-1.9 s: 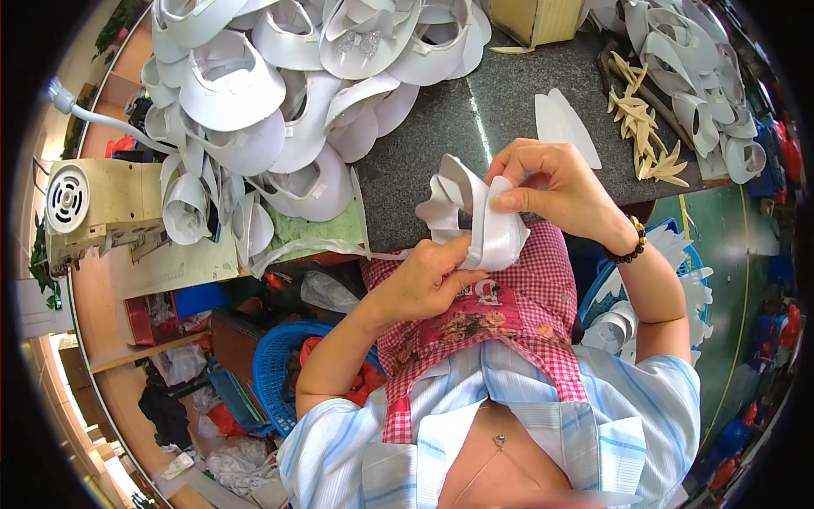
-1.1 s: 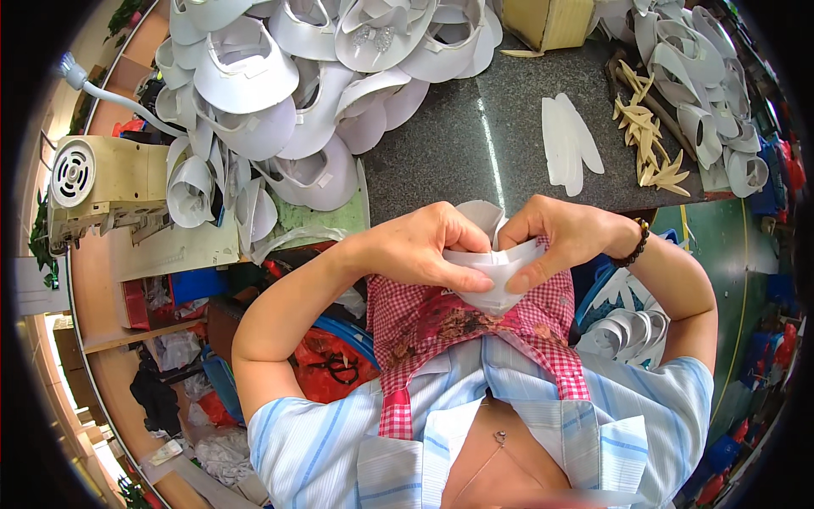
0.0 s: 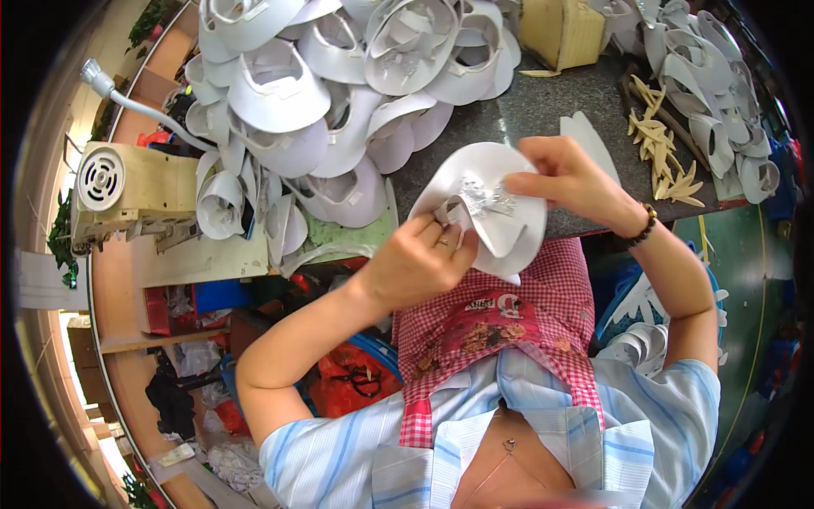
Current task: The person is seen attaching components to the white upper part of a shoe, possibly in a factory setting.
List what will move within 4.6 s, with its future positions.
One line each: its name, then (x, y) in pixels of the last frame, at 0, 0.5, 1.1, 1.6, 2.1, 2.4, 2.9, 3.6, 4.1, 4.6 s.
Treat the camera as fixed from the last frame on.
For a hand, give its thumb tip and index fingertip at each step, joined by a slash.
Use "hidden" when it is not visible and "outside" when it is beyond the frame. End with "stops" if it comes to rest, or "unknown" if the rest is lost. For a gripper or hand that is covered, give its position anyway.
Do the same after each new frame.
white shoe upper: (483, 207) (457, 212) (494, 151) (499, 183) (488, 189) (487, 201) (516, 193) (486, 198) (497, 188) (491, 185)
left hand: (448, 246)/(449, 235) (406, 194)/(390, 177) (397, 150)/(377, 123) (487, 200)/(501, 189) (488, 223)/(487, 197) (491, 232)/(491, 219) (483, 240)/(495, 216) (495, 227)/(488, 221) (504, 229)/(494, 221) (490, 215)/(484, 211)
right hand: (506, 200)/(519, 192) (519, 247)/(495, 249) (513, 137)/(500, 121) (532, 175)/(508, 164) (511, 227)/(515, 208) (499, 215)/(498, 215) (553, 211)/(552, 186) (516, 225)/(501, 230) (521, 263)/(518, 242) (529, 239)/(517, 222)

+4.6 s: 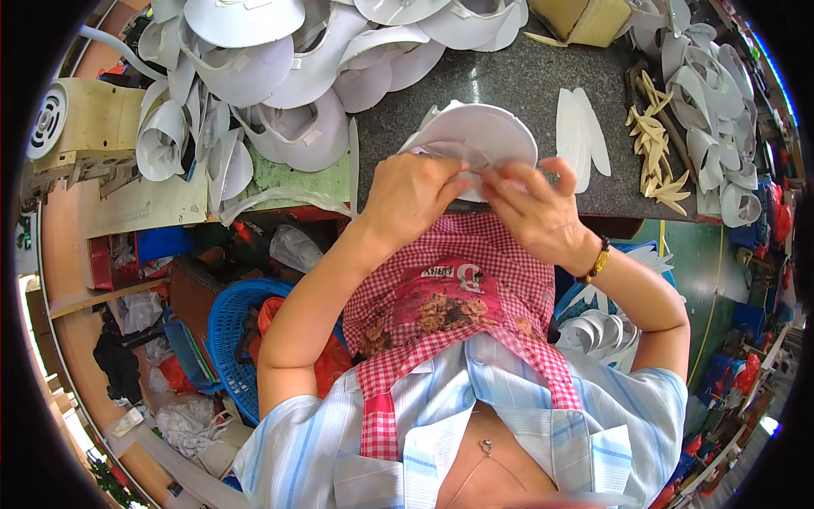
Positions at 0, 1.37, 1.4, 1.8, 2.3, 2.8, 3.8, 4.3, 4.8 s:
white shoe upper: (471, 143) (483, 136) (476, 135) (464, 132) (472, 151) (478, 156) (493, 245) (515, 270) (522, 306)
left hand: (465, 175)/(457, 170) (462, 190)/(463, 166) (459, 191)/(461, 169) (459, 174)/(455, 167) (449, 188)/(455, 172) (438, 205)/(455, 182) (494, 246)/(480, 232) (489, 297)/(495, 257) (505, 309)/(509, 279)
right hand: (505, 208)/(495, 188) (497, 206)/(484, 182) (497, 207)/(483, 183) (490, 208)/(477, 177) (503, 219)/(487, 187) (509, 210)/(501, 177) (527, 257)/(516, 222) (545, 298)/(525, 244) (568, 301)/(546, 281)

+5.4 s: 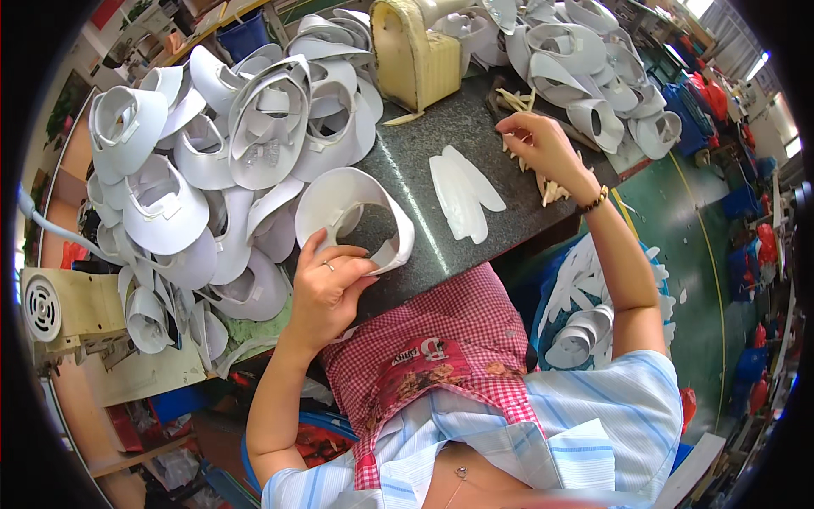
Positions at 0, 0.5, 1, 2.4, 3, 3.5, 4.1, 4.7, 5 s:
white shoe upper: (355, 221) (367, 240) (346, 228) (368, 240) stops
beige leaf-shaped foam strip: hidden hidden hidden hidden hidden hidden (556, 117) (484, 123) (477, 93)
beige leaf-shaped foam strip: hidden hidden hidden hidden hidden hidden hidden (455, 173) (402, 157)
beige leaf-shaped foam strip: hidden hidden hidden hidden hidden hidden hidden (459, 159) (457, 119)
left hand: (371, 276)/(371, 269) (379, 298)/(385, 282) (439, 232)/(444, 198) (381, 304)/(393, 291) (418, 256)/(408, 212) (522, 149)/(511, 133) (522, 130)/(504, 115) (455, 150)/(446, 148) (393, 148)/(392, 142)
right hand: (510, 141)/(501, 129) (448, 127)/(453, 125) (522, 129)/(527, 116) (458, 120)/(454, 118) (513, 129)/(521, 132) (539, 124)/(529, 129) (574, 107)/(555, 104) (455, 127)/(455, 136) (461, 89)/(464, 105)

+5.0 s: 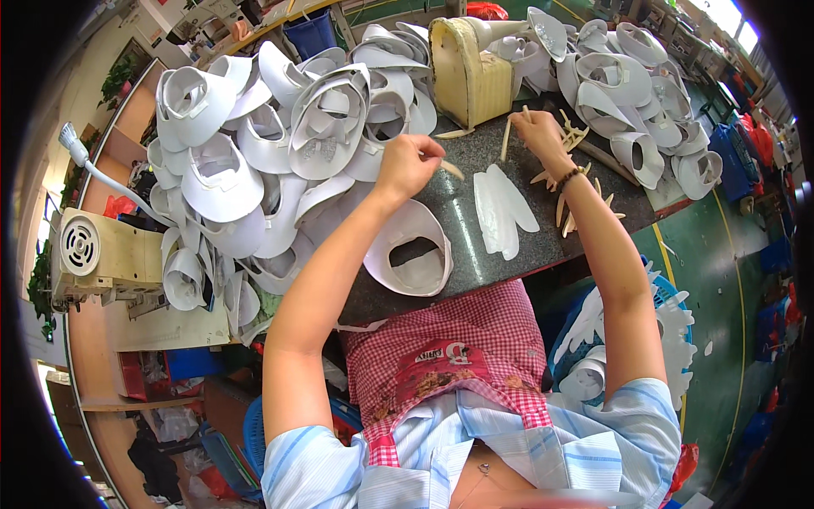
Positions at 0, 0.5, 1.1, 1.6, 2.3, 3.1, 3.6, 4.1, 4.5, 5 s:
white shoe upper: (408, 248) (408, 248) (429, 242) (425, 248) (424, 250) (421, 256) (426, 257) (433, 250) (435, 247) (429, 242)
beige leaf-shaped foam strip: (527, 116) (514, 164) (448, 260) (434, 285) (440, 285) (437, 285) (441, 282) (447, 279) (453, 280) (440, 284)
beige leaf-shaped foam strip: (449, 168) (432, 187) stops
left hand: (441, 158)/(441, 152) (429, 155)/(423, 157) (423, 305)/(424, 294) (427, 315)/(431, 290) (431, 318)/(431, 294) (430, 327)/(427, 309) (434, 320)/(428, 308) (437, 309)/(434, 284) (440, 310)/(442, 288) (444, 315)/(441, 290)
right hand: (511, 110)/(514, 126) (513, 148)/(508, 153) (451, 259)/(449, 251) (458, 289)/(449, 275) (460, 294)/(454, 278) (452, 305)/(437, 283) (473, 315)/(459, 286) (475, 302)/(462, 267) (476, 290)/(474, 280) (470, 290)/(461, 271)

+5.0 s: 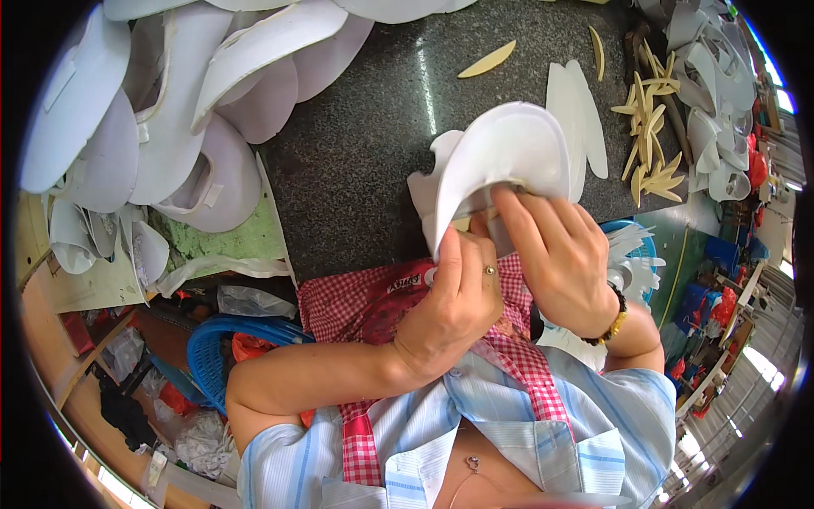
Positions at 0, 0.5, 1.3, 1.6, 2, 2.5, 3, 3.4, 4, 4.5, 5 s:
white shoe upper: (491, 172) (415, 131) (361, 168) (365, 193) (376, 199) (419, 219) (424, 224) (446, 260) (436, 181) (432, 196) (446, 235)
left hand: (466, 268)/(466, 230) (428, 214)/(430, 161) (369, 240)/(363, 155) (369, 300)/(354, 195) (396, 308)/(385, 237) (408, 303)/(380, 202) (419, 286)/(388, 208) (387, 285)/(382, 222) (415, 191)/(411, 147) (435, 223)/(399, 130) (410, 154)/(419, 139)
right hand: (516, 244)/(512, 216) (490, 192)/(470, 160) (436, 230)/(439, 217) (429, 271)/(427, 268) (439, 302)/(442, 281) (448, 319)/(461, 299) (459, 309)/(465, 287) (481, 315)/(505, 292) (476, 214)/(474, 201) (483, 194)/(486, 193) (459, 200)/(489, 195)

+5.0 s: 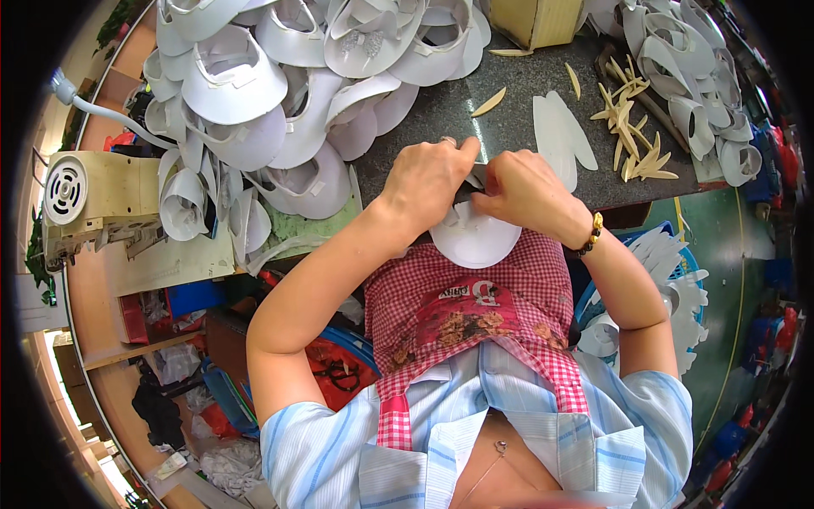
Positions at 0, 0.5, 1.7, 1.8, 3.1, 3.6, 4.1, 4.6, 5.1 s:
white shoe upper: (474, 223) (477, 192) (465, 179) (462, 181) (452, 180) (443, 190) (455, 186) (441, 180) (433, 169)
left hand: (446, 168)/(450, 157) (459, 143)/(465, 134) (460, 210)/(450, 193) (458, 209)/(448, 192) (426, 224)/(431, 200) (397, 222)/(403, 195) (411, 213)/(415, 192) (465, 231)/(474, 198) (460, 220)/(462, 197)
right hand: (478, 192)/(502, 192) (507, 193)/(516, 194) (493, 165)/(506, 180) (490, 166)/(503, 182) (470, 231)/(463, 217) (459, 248)/(448, 216) (466, 237)/(466, 184) (492, 156)/(497, 126) (476, 188)/(460, 170)

